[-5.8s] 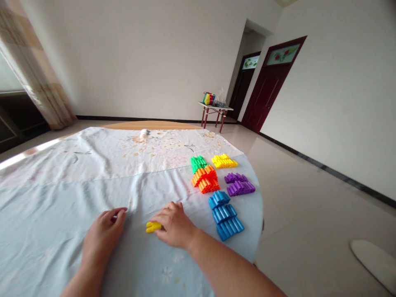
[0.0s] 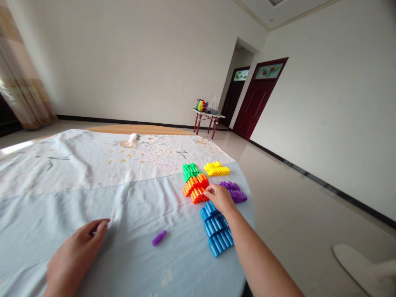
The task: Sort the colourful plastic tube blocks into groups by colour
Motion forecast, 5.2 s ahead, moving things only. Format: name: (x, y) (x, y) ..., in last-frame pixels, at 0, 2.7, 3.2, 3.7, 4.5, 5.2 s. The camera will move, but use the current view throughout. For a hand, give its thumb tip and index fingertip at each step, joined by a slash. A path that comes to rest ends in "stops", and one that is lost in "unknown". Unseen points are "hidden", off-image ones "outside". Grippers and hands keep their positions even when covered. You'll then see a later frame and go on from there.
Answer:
purple single-tube block: (160, 238) (233, 180) hidden hidden hidden hidden
right hand: (206, 193)/(206, 192) (230, 187)/(225, 179) (228, 173)/(225, 171) (143, 273)/(136, 267) (158, 265)/(154, 263) (158, 265)/(150, 259)

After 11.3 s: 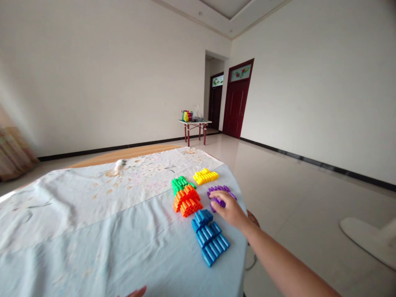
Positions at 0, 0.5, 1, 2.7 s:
bunch of purple tube blocks: (220, 196) (206, 202) (168, 226) (101, 267)
bunch of orange tube blocks: (187, 200) (183, 204) (146, 220) (107, 230)
bunch of blue tube blocks: (209, 236) (209, 236) (182, 238) (99, 290)
bunch of green tube blocks: (181, 184) (181, 184) (181, 184) (173, 190)
right hand: (214, 202)/(211, 198) (205, 193)/(206, 189) (151, 208)/(152, 199) (169, 190)/(174, 183)

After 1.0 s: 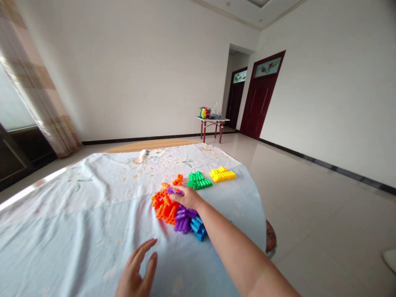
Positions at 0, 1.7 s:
bunch of purple tube blocks: (184, 214) (128, 237)
bunch of orange tube blocks: (166, 205) (133, 208)
bunch of blue tube blocks: (199, 228) (126, 256)
bunch of green tube blocks: (199, 181) (190, 182)
right hand: (172, 195)/(172, 187) (187, 182)/(191, 176)

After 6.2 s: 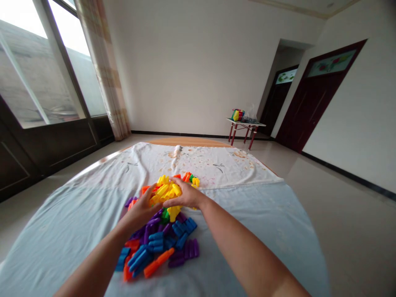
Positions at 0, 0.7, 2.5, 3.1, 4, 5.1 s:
bunch of orange tube blocks: (145, 192) (145, 192) (139, 225) (132, 216) stops
bunch of yellow tube blocks: (166, 192) (146, 231) stops
orange multi-tube block: hidden hidden (135, 188) (135, 188) (135, 188) (145, 182)
left hand: (164, 200)/(159, 186) (124, 215)/(129, 213) (130, 220)/(139, 214) (145, 284)/(142, 234) outside/(160, 285) (147, 185)/(144, 180)
right hand: (167, 204)/(168, 183) (176, 184)/(180, 176) (138, 244)/(131, 233) (172, 255)/(174, 212) (176, 213)/(182, 196) (201, 211)/(197, 216)

